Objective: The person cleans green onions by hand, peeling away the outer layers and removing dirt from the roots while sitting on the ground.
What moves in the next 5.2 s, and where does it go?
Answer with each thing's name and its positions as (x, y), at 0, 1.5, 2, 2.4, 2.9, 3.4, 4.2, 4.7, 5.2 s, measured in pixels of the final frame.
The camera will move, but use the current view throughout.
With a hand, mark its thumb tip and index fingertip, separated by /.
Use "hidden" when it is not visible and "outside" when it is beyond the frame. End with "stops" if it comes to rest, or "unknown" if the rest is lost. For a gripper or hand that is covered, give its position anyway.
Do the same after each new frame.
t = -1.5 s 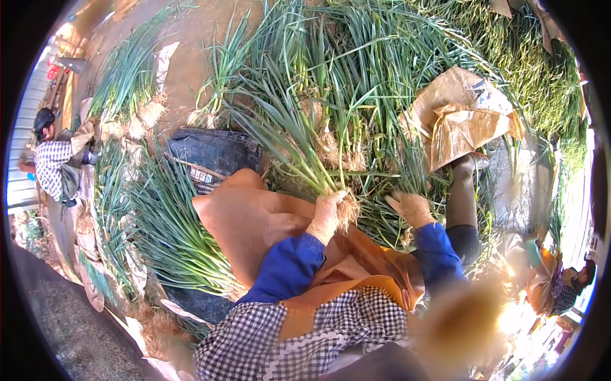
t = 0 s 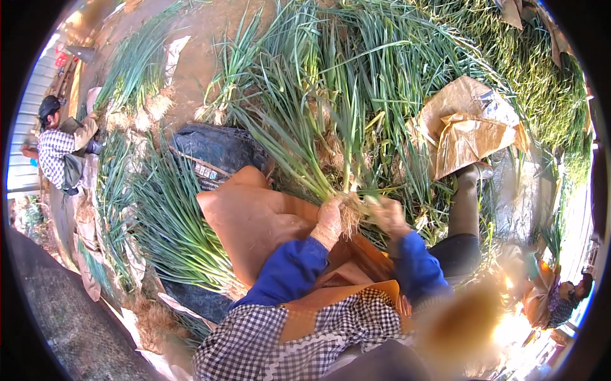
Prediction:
thick bunch of green onions: (305, 157) (312, 158) (316, 160) (311, 160) (316, 155) (320, 155) (280, 141) (287, 154) (303, 160)
left hand: (340, 196)/(344, 197) (346, 200)/(351, 194) (351, 204)/(353, 199) (345, 197)/(346, 192) (340, 194)/(346, 194) (339, 192)/(346, 191) (298, 203)/(301, 196) (330, 194)/(335, 184) (340, 201)/(343, 197)
right hand: (373, 194)/(371, 199) (357, 172)/(353, 166) (356, 158)/(363, 159) (370, 222)/(371, 224) (349, 178)/(351, 178) (353, 176)/(353, 171) (344, 196)/(355, 194) (351, 153)/(347, 146) (375, 199)/(379, 193)

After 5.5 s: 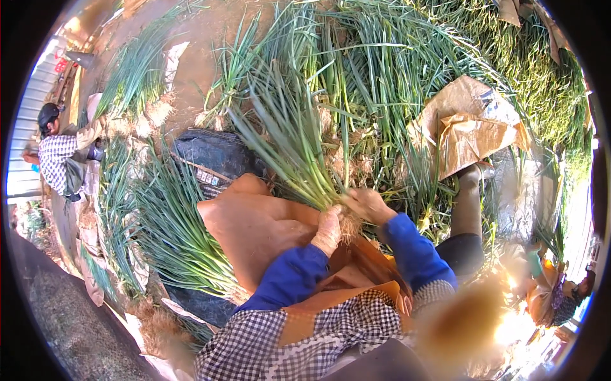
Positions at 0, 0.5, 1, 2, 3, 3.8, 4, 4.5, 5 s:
thick bunch of green onions: (302, 164) (301, 165) (275, 148) (294, 167) (289, 166) (283, 167) (265, 151) (301, 169) (296, 165)
left hand: (341, 206)/(344, 203) (338, 207)/(342, 206) (293, 196)/(305, 173) (339, 200)/(343, 194) (331, 192)/(337, 190) (322, 196)/(330, 193) (299, 192)/(304, 176) (347, 208)/(349, 204) (336, 201)/(346, 194)
right hand: (350, 199)/(357, 201) (342, 190)/(349, 193) (335, 158)/(342, 156) (395, 209)/(395, 204) (382, 206)/(391, 202) (395, 219)/(391, 217) (343, 152)/(354, 155) (347, 182)/(348, 182) (378, 209)/(388, 208)

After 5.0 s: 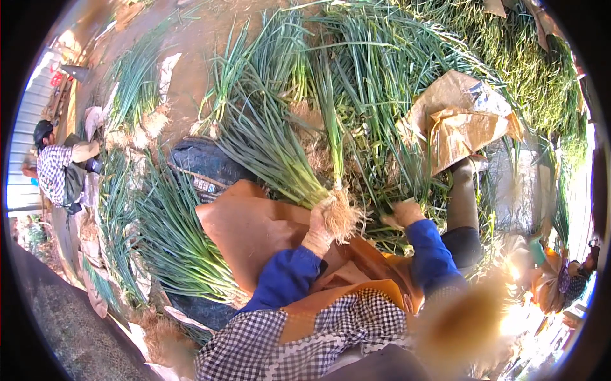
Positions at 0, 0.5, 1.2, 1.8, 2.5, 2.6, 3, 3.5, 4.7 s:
thick bunch of green onions: (291, 167) (296, 172) (302, 161) (294, 169) (281, 172) (295, 166) (291, 171) (301, 173) (307, 175)
left hand: (332, 200)/(341, 193) (340, 212)/(343, 210) (336, 200)/(347, 193) (337, 205)/(343, 197) (331, 200)/(343, 196) (326, 201)/(340, 196) (328, 200)/(339, 191) (340, 199)/(347, 191) (354, 209)/(361, 203)
right hand: (375, 208)/(385, 207) (342, 173)/(351, 179) (347, 165)/(340, 164) (336, 149)/(329, 162) (390, 216)/(393, 216) (381, 206)/(384, 203) (350, 181)/(344, 179) (370, 195)/(367, 201) (345, 191)/(342, 180)

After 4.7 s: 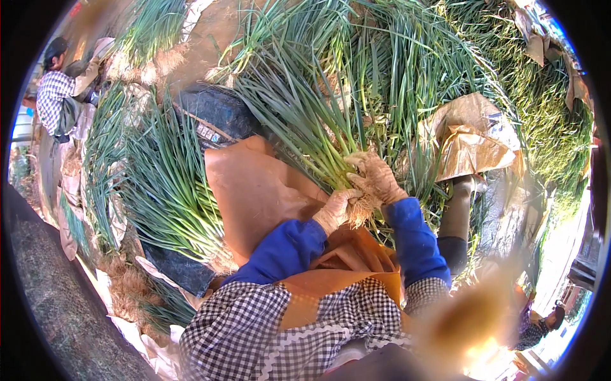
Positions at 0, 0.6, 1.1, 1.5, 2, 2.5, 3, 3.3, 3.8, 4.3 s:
thick bunch of green onions: (317, 148) (316, 145) (318, 150) (285, 159) (52, 212) (185, 215) (192, 200) hidden hidden hidden
slim bunch of green onions: hidden hidden hidden hidden hidden hidden hidden (329, 33) (391, 75) (391, 75)
left hand: (355, 192)/(362, 188) (353, 191)/(353, 186) (358, 190)/(360, 184) (292, 187)/(312, 167) (56, 274)/(45, 243) (211, 230)/(210, 221) (184, 244)/(167, 240) (224, 162)/(214, 145) (356, 163)/(359, 153) (347, 168)/(350, 162)
right hand: (352, 172)/(352, 160) (337, 183)/(343, 168) (389, 189)/(385, 181) (340, 128)/(321, 129) (354, 121)/(338, 119) (368, 131)/(361, 124) (335, 99)/(342, 89) (344, 78)/(339, 69) (395, 157)/(393, 143) (375, 133)/(376, 136)

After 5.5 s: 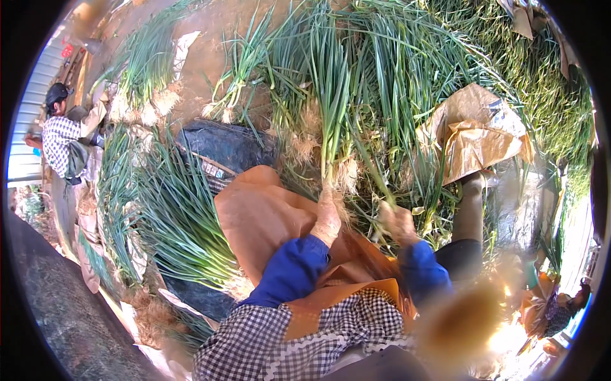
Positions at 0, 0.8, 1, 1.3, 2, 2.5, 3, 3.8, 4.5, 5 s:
slim bunch of green onions: (331, 129) (336, 131) (335, 130) (334, 137) (339, 132) (337, 139) (341, 141) (340, 147) (338, 151) (296, 134)
left hand: (331, 184)/(341, 183) (357, 187)/(352, 178) (353, 184)/(348, 176) (342, 181)/(344, 178) (343, 185)/(345, 181) (342, 191)/(342, 186) (345, 196)/(345, 184) (358, 203)/(358, 199) (347, 198)/(355, 196) (317, 190)/(317, 179)
right hand: (380, 210)/(380, 216) (358, 161)/(362, 158) (349, 173)/(356, 174) (396, 236)/(396, 235) (353, 157)/(356, 158) (347, 168)/(349, 164) (350, 192)/(354, 191) (361, 175)/(356, 176) (356, 171)/(354, 186) (335, 189)/(351, 188)

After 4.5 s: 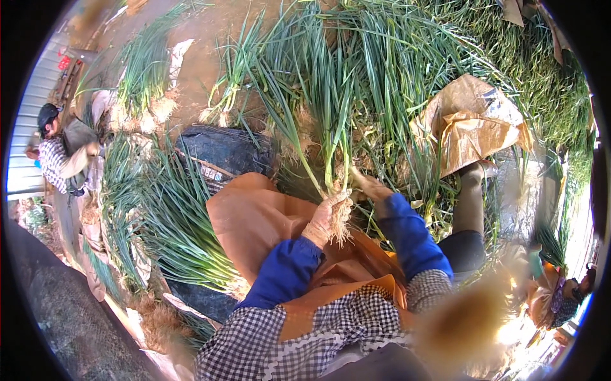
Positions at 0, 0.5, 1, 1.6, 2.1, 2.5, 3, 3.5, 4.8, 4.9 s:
slim bunch of green onions: (327, 148) (285, 141) (319, 150) (311, 149) (302, 148) (313, 147) (308, 147) (299, 151) (308, 154) (309, 154)
left hand: (342, 195)/(350, 193) (312, 189)/(312, 178) (339, 202)/(340, 195) (338, 199)/(338, 192) (321, 187)/(328, 187) (326, 196)/(331, 193) (323, 192)/(328, 190) (311, 196)/(314, 196) (315, 200)/(321, 197) (316, 200)/(322, 198)
right hand: (351, 170)/(350, 185) (332, 188)/(347, 187) (345, 170)/(350, 176) (331, 158)/(337, 156) (400, 213)/(408, 212) (329, 159)/(335, 151) (390, 224)/(394, 233) (332, 223)/(327, 216) (315, 190)/(311, 181) (317, 191)/(313, 182)

